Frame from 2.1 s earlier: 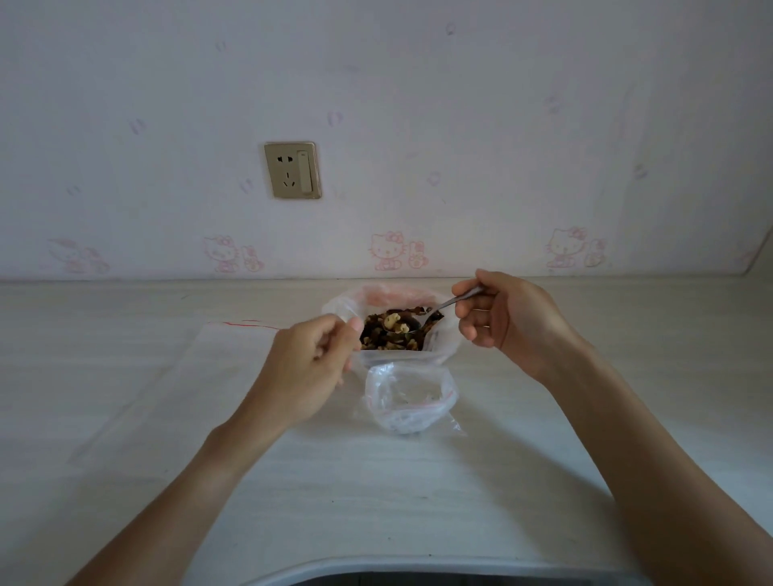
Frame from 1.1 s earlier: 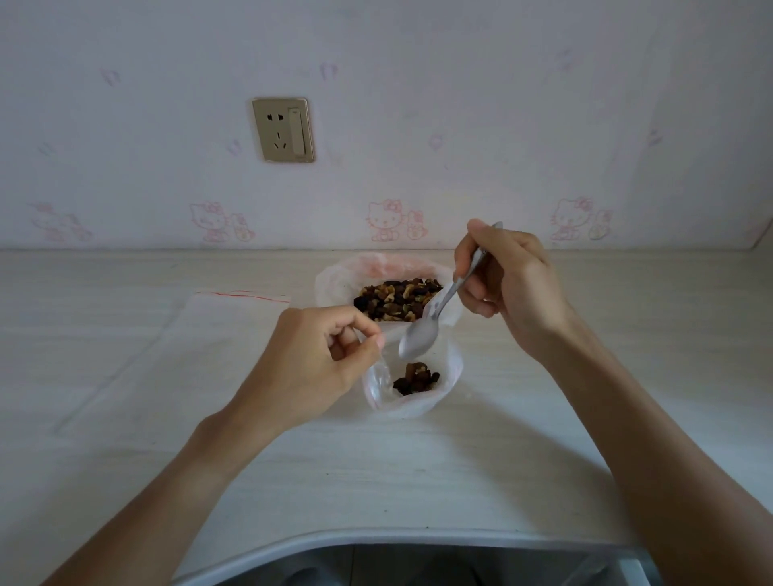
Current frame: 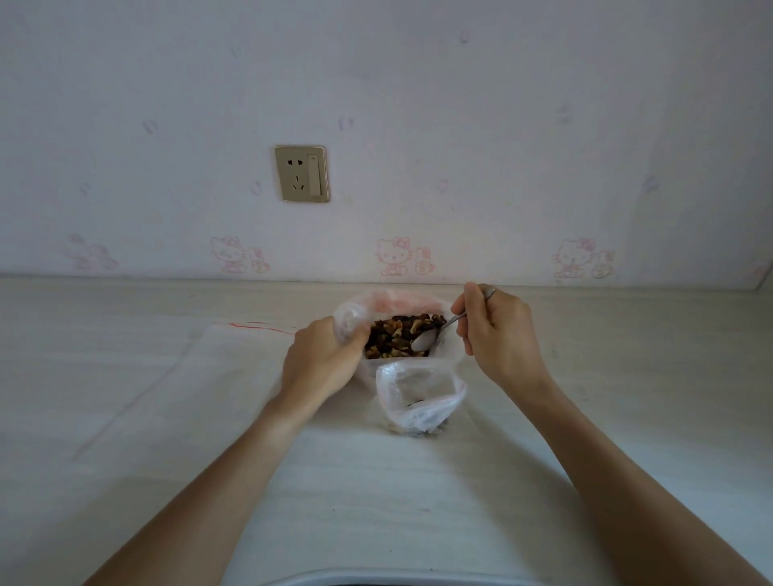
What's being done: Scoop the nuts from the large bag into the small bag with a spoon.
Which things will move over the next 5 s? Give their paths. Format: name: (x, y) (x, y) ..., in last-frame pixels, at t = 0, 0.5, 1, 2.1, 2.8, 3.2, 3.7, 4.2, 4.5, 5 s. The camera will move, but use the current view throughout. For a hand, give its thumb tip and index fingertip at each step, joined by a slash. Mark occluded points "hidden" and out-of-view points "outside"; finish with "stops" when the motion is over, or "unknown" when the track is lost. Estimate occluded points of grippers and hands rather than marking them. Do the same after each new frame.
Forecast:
left hand: (364, 322)/(353, 351) (365, 321)/(352, 344) (366, 317)/(361, 336) (382, 352)/(374, 380) (376, 371)/(376, 386) (371, 349)/(364, 372) (388, 305)/(352, 290) (385, 309)/(379, 309) (382, 299)/(384, 303) (385, 295)/(386, 293)
right hand: (475, 282)/(456, 319) (466, 297)/(447, 326) (456, 316)/(437, 332) (482, 290)/(465, 317) (470, 277)/(459, 324) (483, 281)/(469, 305) (489, 284)/(468, 309) (480, 289)/(461, 312) (466, 297)/(444, 318) (460, 304)/(437, 323)

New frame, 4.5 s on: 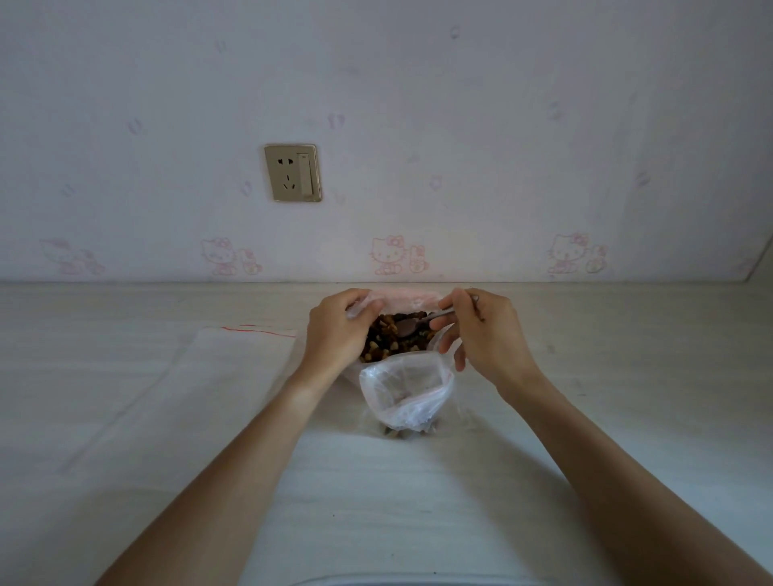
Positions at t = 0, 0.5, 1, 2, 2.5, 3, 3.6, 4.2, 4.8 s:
metal spoon: (437, 315) (433, 320) (434, 323) (448, 329) (455, 344) (457, 317) (447, 318) (431, 328) (428, 329)
left hand: (377, 299)/(379, 303) (380, 294)/(381, 292) (375, 296)/(370, 282) (388, 349)/(372, 376) (391, 365)/(385, 373) (387, 351)/(380, 363) (375, 311)/(350, 302) (369, 307)/(366, 296) (373, 302)/(372, 290)
right hand: (462, 295)/(441, 316) (456, 302)/(433, 322) (468, 306)/(444, 322) (478, 278)/(462, 312) (472, 262)/(465, 316) (503, 263)/(482, 297) (471, 286)/(455, 309) (443, 303)/(428, 328) (450, 308)/(432, 327)

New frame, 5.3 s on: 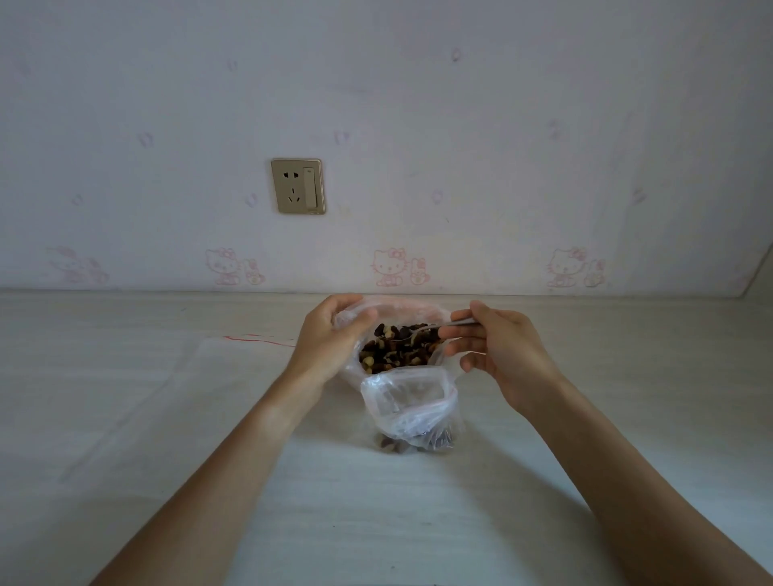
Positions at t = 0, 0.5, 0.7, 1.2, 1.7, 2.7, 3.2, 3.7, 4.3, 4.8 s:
metal spoon: (437, 326) (454, 324) (450, 340) (433, 358) (449, 325) (431, 344) (435, 338) (441, 316) (456, 337) (463, 352)
left hand: (374, 307)/(366, 294) (357, 327)/(354, 334) (379, 357)/(365, 396) (388, 370)/(382, 384) (358, 344)/(345, 371) (371, 330)/(374, 333) (370, 327)/(374, 332) (361, 324)/(358, 325) (400, 360)/(402, 362) (413, 381)/(413, 379)
right hand: (475, 306)/(452, 324) (491, 283)/(472, 309) (482, 283)/(468, 319) (449, 286)/(441, 340) (497, 277)/(474, 309) (457, 316)/(439, 340) (466, 314)/(446, 334) (486, 293)/(462, 313) (488, 282)/(478, 317) (468, 273)/(472, 326)

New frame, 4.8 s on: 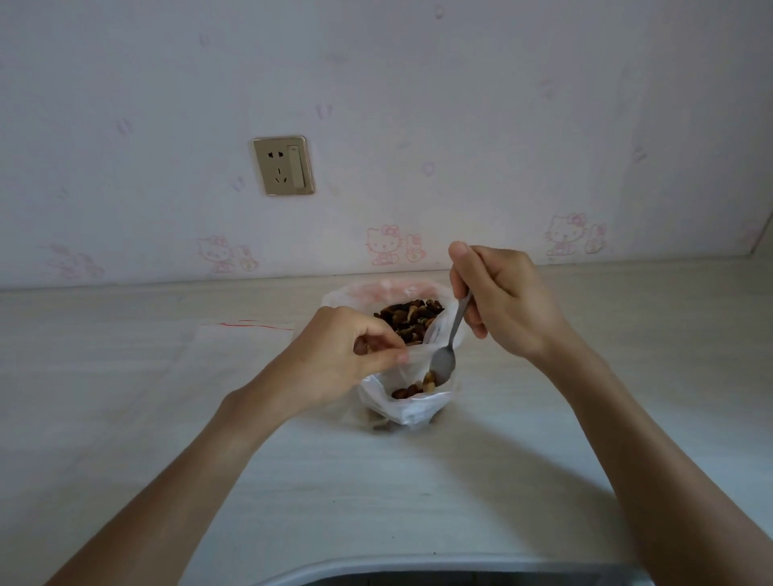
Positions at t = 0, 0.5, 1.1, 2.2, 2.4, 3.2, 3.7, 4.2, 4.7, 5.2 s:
metal spoon: (457, 324) (452, 307) (447, 305) (428, 314) (426, 319) (432, 302) (429, 304) (416, 337) (431, 309) (438, 312)
left hand: (407, 357)/(408, 355) (391, 340)/(391, 344) (369, 289)/(348, 286) (369, 293)/(371, 286) (365, 293)/(367, 287) (358, 288)/(354, 275) (339, 327)/(335, 339) (365, 358)/(371, 368) (339, 337)/(338, 359) (363, 317)/(345, 348)
right hand: (457, 242)/(465, 297) (487, 223)/(475, 280) (479, 249)/(461, 290) (440, 290)/(430, 312) (438, 302)/(425, 319) (468, 286)/(449, 296) (465, 261)/(450, 286) (429, 283)/(428, 321) (465, 260)/(453, 290) (458, 270)/(449, 300)

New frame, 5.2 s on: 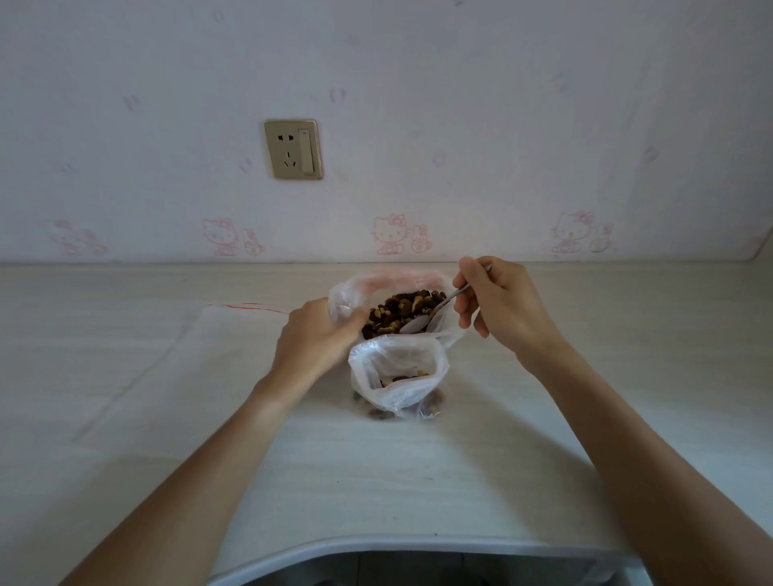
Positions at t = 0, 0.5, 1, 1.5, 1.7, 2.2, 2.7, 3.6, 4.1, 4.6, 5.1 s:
metal spoon: (444, 302) (429, 309) (436, 303) (455, 279) (461, 288) (454, 322) (450, 313) (427, 316) (424, 314) stops
left hand: (369, 303)/(350, 335) (364, 298)/(350, 321) (357, 294)/(350, 315) (351, 285)/(338, 269) (378, 302)/(372, 312) (390, 352)/(389, 353) (384, 342)/(381, 345) (366, 323)/(356, 313) (373, 337)/(362, 317) (375, 334)/(362, 314) (371, 329)/(365, 318)
right hand: (467, 261)/(456, 291) (447, 280)/(432, 305) (475, 282)/(451, 297) (504, 248)/(480, 268) (501, 246)/(486, 270) (460, 242)/(463, 293) (482, 224)/(470, 279) (453, 269)/(444, 302) (446, 276)/(439, 307) (443, 279)/(440, 304) (438, 282)/(430, 305)

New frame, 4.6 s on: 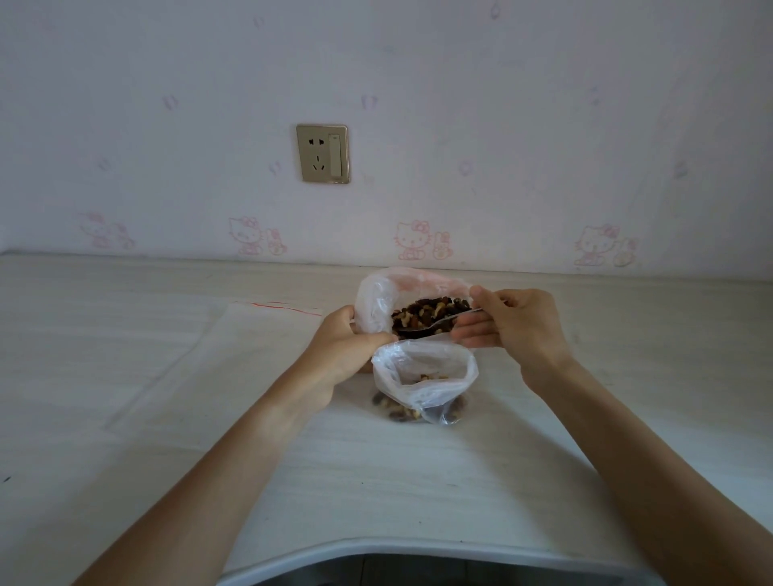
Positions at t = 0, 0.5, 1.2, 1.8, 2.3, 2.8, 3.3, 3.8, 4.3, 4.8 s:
metal spoon: (448, 318) (447, 316) (446, 311) (442, 313) (455, 298) (473, 292) (487, 324) (478, 299) (460, 310) (445, 312)
left hand: (398, 338)/(386, 318) (395, 334)/(389, 322) (378, 329)/(381, 320) (374, 310)/(386, 314) (380, 301)/(365, 272) (386, 312)/(379, 322) (403, 342)/(405, 353) (394, 330)/(381, 354) (395, 327)/(382, 320) (406, 347)/(373, 321)
right hand: (470, 287)/(465, 312) (463, 290)/(454, 312) (468, 287)/(455, 310) (460, 288)/(445, 311) (488, 278)/(472, 296) (525, 247)/(507, 274) (497, 246)/(501, 293) (529, 236)/(508, 275) (501, 272)/(481, 299) (477, 288)/(466, 301)

